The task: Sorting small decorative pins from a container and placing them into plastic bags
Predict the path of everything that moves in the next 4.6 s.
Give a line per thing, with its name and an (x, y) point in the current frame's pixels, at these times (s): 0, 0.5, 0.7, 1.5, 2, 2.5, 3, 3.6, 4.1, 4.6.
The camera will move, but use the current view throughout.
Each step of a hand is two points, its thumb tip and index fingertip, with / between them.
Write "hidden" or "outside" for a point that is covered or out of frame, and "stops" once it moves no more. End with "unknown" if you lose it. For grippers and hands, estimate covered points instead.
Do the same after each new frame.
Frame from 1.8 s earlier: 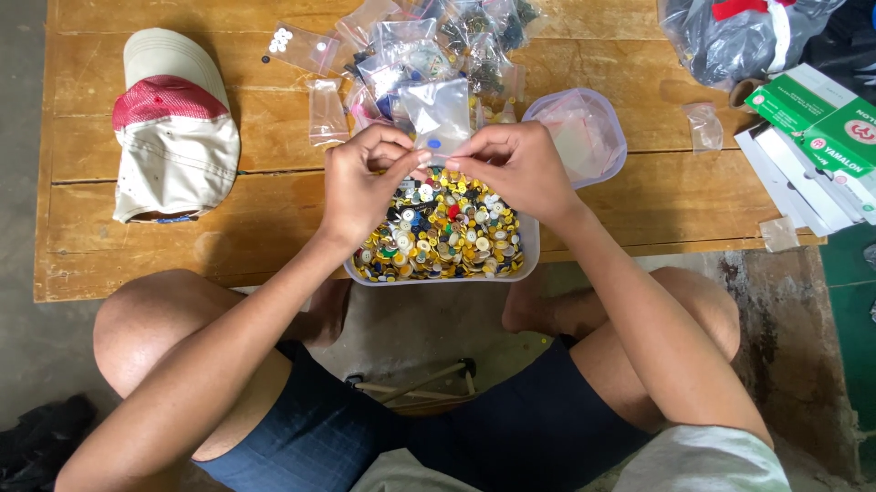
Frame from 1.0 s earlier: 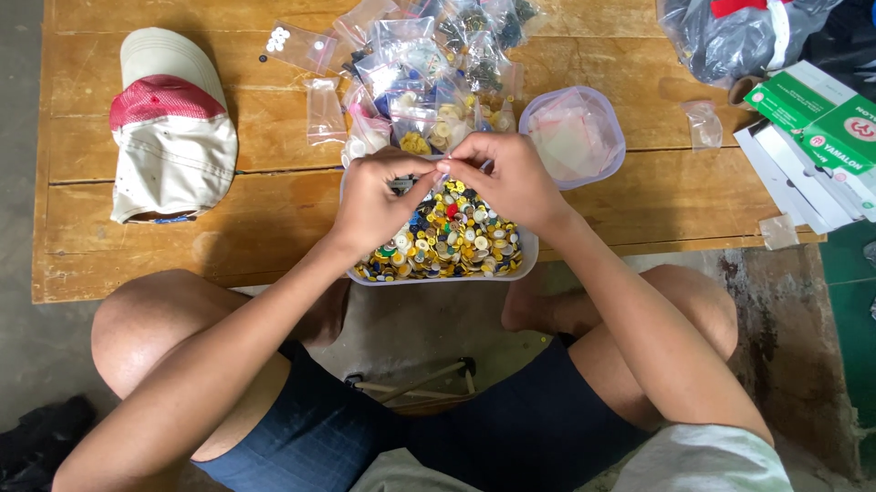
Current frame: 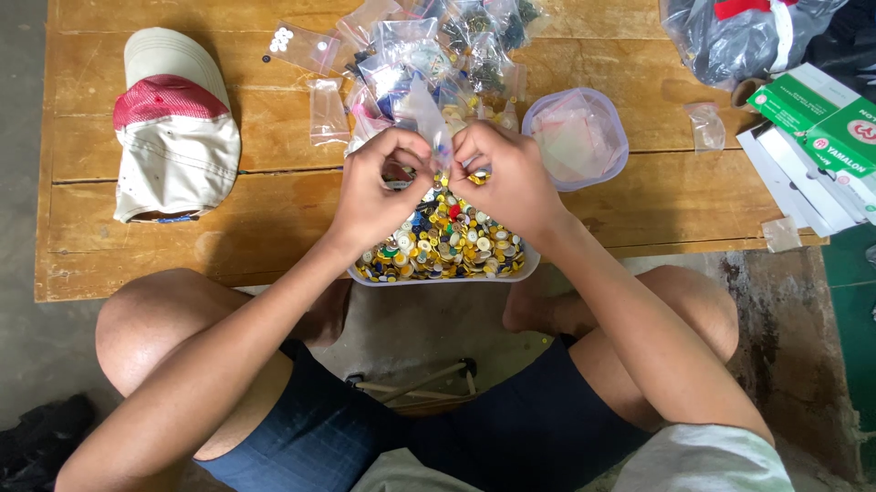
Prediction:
small clear zip bag: (428, 126) (422, 125) (418, 120) (445, 146) (425, 175) (425, 180) (409, 182) (416, 191) (402, 187) (393, 168)
red button: (454, 212) (454, 212) (454, 212) (454, 212) (454, 212) (454, 212) (454, 212) (454, 212) (454, 212) (415, 218)
left hand: (428, 169)/(431, 152) (437, 160)/(407, 101) (440, 160)/(391, 85) (441, 158)/(349, 67) (435, 198)/(441, 132) (439, 201)/(438, 150) (426, 192)/(416, 172) (430, 202)/(417, 185) (415, 202)/(404, 184) (406, 178)/(396, 162)
right hand: (454, 163)/(459, 162) (457, 150)/(463, 159) (438, 156)/(454, 159) (465, 160)/(465, 157) (447, 166)/(435, 163) (453, 172)/(437, 158) (467, 184)/(460, 174) (443, 207)/(438, 188) (445, 212)/(439, 202) (430, 218)/(412, 213)

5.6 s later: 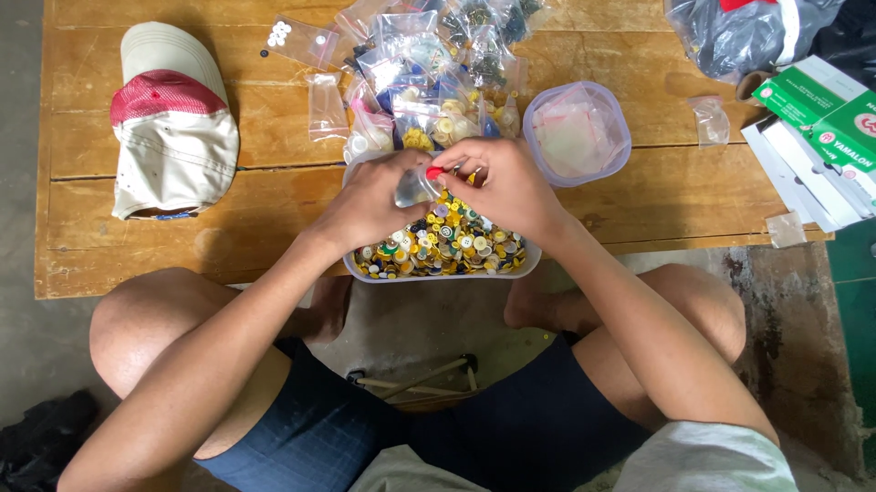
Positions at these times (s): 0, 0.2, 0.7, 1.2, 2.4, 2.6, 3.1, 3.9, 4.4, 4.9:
small clear zip bag: (415, 186) (414, 184) (404, 184) (404, 191) (392, 171) (389, 168) (428, 182) (417, 177) (416, 195) (409, 193)
left hand: (424, 208)/(432, 164) (427, 207)/(436, 161) (415, 206)/(411, 171) (413, 211)/(411, 175) (408, 183)/(397, 159) (403, 178)/(400, 155) (423, 198)/(448, 162) (419, 197)/(433, 167) (425, 213)/(432, 189) (423, 210)/(425, 187)
right hand: (444, 183)/(432, 168) (446, 180)/(432, 166) (443, 216)/(435, 211) (443, 217)/(442, 218) (448, 226)/(427, 218) (467, 226)/(459, 219) (476, 221)/(460, 217) (459, 210)/(452, 194) (469, 210)/(470, 189) (477, 219)/(469, 202)

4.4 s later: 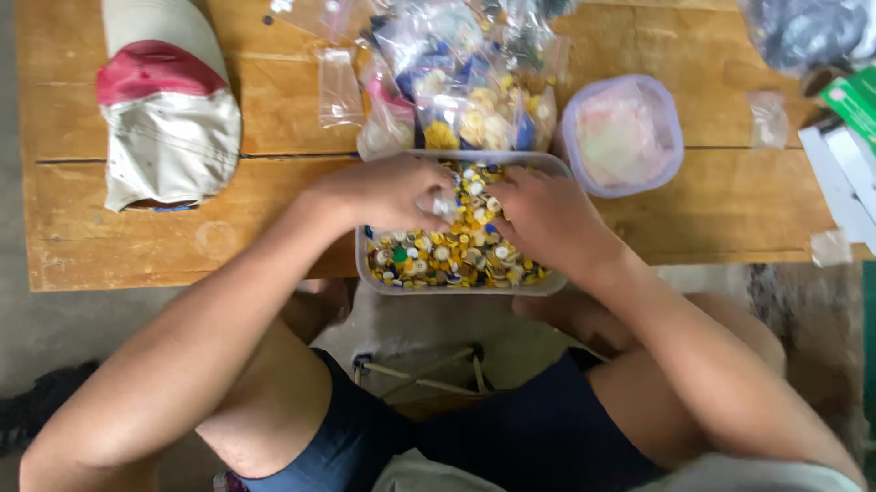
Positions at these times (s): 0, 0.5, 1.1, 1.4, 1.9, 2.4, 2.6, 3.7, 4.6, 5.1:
small clear zip bag: (438, 204) (430, 201) (435, 198) (433, 199) (434, 193) (426, 186) (423, 192) (439, 194) (423, 182) (424, 187)
left hand: (448, 228)/(455, 196) (446, 223)/(447, 192) (454, 221)/(449, 186) (443, 219)/(449, 187) (444, 219)/(448, 187) (438, 205)/(446, 174) (434, 212)/(447, 183) (451, 218)/(452, 184) (438, 181)/(432, 165) (452, 204)/(441, 176)
right hand: (493, 219)/(495, 194) (500, 227)/(492, 207) (475, 227)/(471, 203) (455, 253)/(454, 243) (451, 245)/(449, 228) (446, 240)/(446, 234) (467, 217)/(469, 224) (472, 211)/(457, 201) (468, 206)/(450, 201) (481, 216)/(466, 209)

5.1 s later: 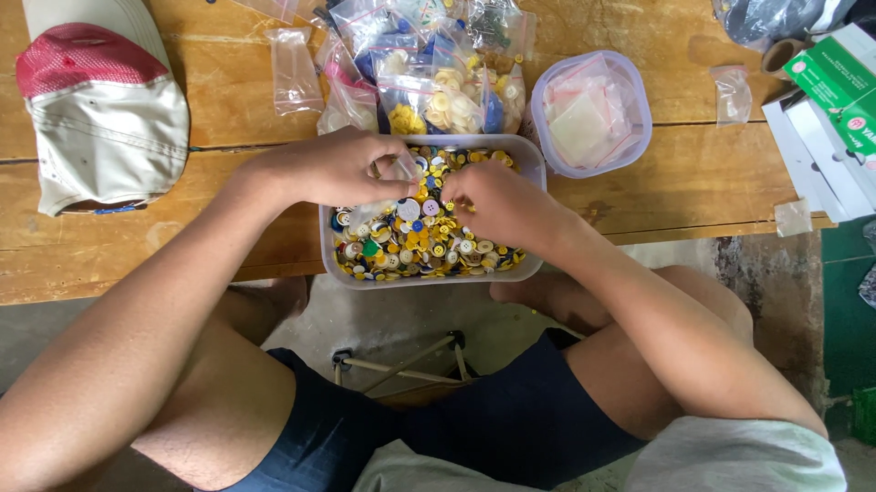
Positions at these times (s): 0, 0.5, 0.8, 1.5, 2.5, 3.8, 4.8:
small clear zip bag: (390, 178) (400, 194) (402, 191) (417, 179) (421, 176) (400, 162) (431, 168)
left hand: (420, 194)/(409, 165) (410, 218)/(420, 185) (408, 216)/(431, 190) (428, 206)/(444, 165) (437, 212)/(446, 165) (422, 156)/(426, 127) (441, 196)/(448, 148)
right hand: (454, 205)/(439, 199) (449, 233)/(448, 220) (440, 227)/(442, 215) (458, 182)/(446, 164) (461, 166)/(448, 148) (482, 200)/(469, 192) (470, 171)/(462, 167)

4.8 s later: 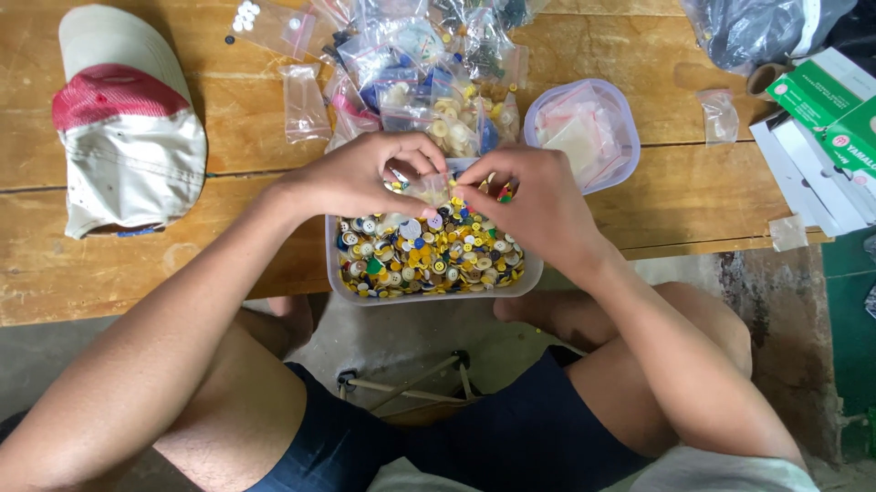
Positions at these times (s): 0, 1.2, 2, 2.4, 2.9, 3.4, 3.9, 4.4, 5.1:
small clear zip bag: (427, 189) (362, 171) (390, 188) (414, 196) (418, 193) (399, 171) (410, 175) (412, 179) (388, 169)
yellow button: hidden hidden hidden hidden hidden hidden (474, 198) (468, 175) hidden
left hand: (437, 214)/(443, 171) (384, 196)/(387, 163) (411, 207)/(417, 190) (442, 226)/(446, 194) (442, 218)/(449, 187) (419, 210)/(418, 164) (427, 203)/(418, 166) (432, 209)/(436, 171) (420, 192)/(424, 158)
right hand: (464, 191)/(456, 188) (457, 209)/(464, 197) (464, 200)/(452, 193) (461, 194)/(447, 187) (458, 189)/(440, 173) (471, 193)/(462, 194) (457, 200)/(478, 191) (475, 180)/(464, 168) (412, 162)/(394, 157)

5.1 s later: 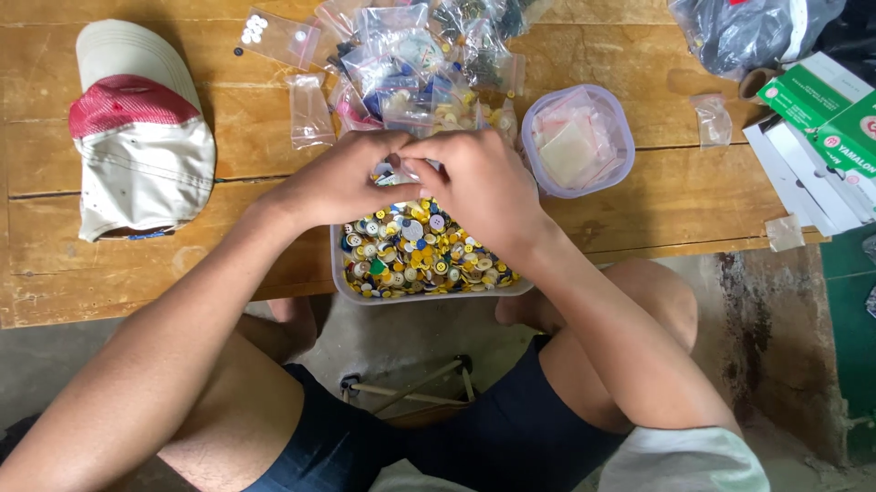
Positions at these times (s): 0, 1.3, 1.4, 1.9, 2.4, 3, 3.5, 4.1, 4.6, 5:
small clear zip bag: (394, 172) (399, 173) (405, 175) (411, 193) (405, 203) (414, 185) (428, 186) (418, 187) (414, 187) (403, 183)
small bunch of yellow buttons: hidden hidden hidden hidden (431, 206) (451, 200) (460, 185) (450, 181) (458, 186) (465, 189)
left hand: (425, 193)/(428, 162) (418, 189)/(416, 151) (424, 196)/(422, 156) (426, 214)/(426, 179) (416, 227)/(414, 195) (431, 205)/(436, 186) (436, 200)/(448, 187) (439, 211)/(450, 180) (432, 209)/(443, 177) (423, 203)/(430, 166)
right hand: (417, 164)/(400, 160) (442, 214)/(444, 200) (439, 215)/(443, 203) (426, 228)/(430, 218) (429, 212)/(432, 200) (456, 208)/(443, 192) (464, 190)/(455, 178) (456, 189)/(448, 173) (457, 185)/(444, 169) (463, 183)/(445, 170)

